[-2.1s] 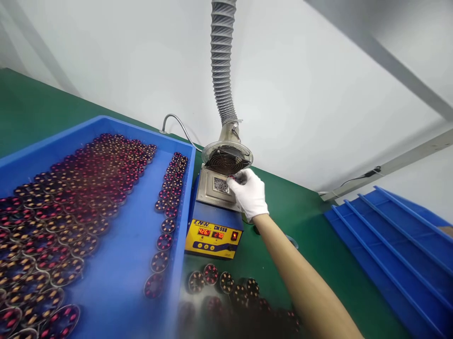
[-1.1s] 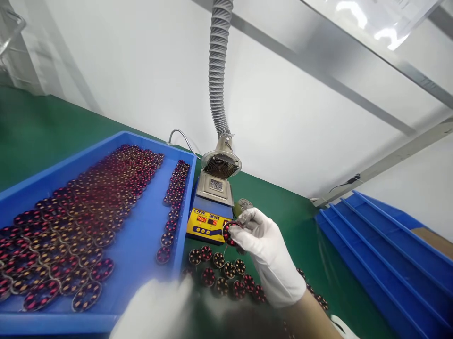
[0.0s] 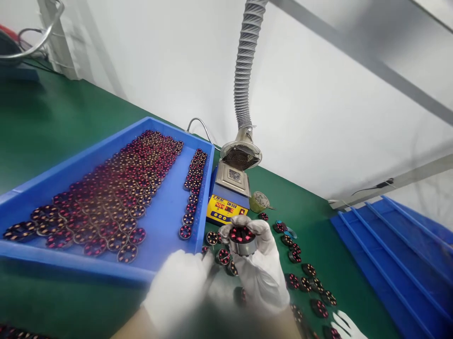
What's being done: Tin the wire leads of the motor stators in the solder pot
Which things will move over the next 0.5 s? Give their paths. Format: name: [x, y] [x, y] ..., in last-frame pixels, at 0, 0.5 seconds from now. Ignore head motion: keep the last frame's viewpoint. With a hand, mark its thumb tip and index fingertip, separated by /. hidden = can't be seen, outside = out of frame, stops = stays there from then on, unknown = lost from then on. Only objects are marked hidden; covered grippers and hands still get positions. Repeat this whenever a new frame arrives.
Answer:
motor stator with red and copper windings: [242, 239] [157, 217]
left hand: [199, 270]/[207, 260] [215, 292]/[209, 283]
right hand: [250, 253]/[254, 229] [157, 221]/[153, 215]

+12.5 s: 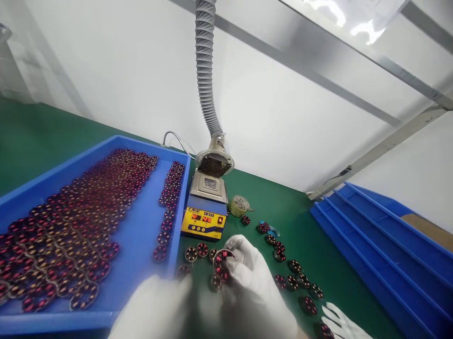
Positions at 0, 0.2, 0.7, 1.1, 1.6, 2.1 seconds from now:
motor stator with red and copper windings: [224, 266] [220, 281] [191, 263] [130, 230] [119, 233] [119, 233]
left hand: [175, 296]/[188, 287] [179, 301]/[188, 293] [183, 299]/[187, 297] [194, 305]/[186, 300] [190, 315]/[194, 302] outside
right hand: [226, 256]/[229, 252] [222, 268]/[221, 263] [186, 255]/[191, 245] [125, 231]/[124, 224] [148, 240]/[155, 209] outside/[262, 332]

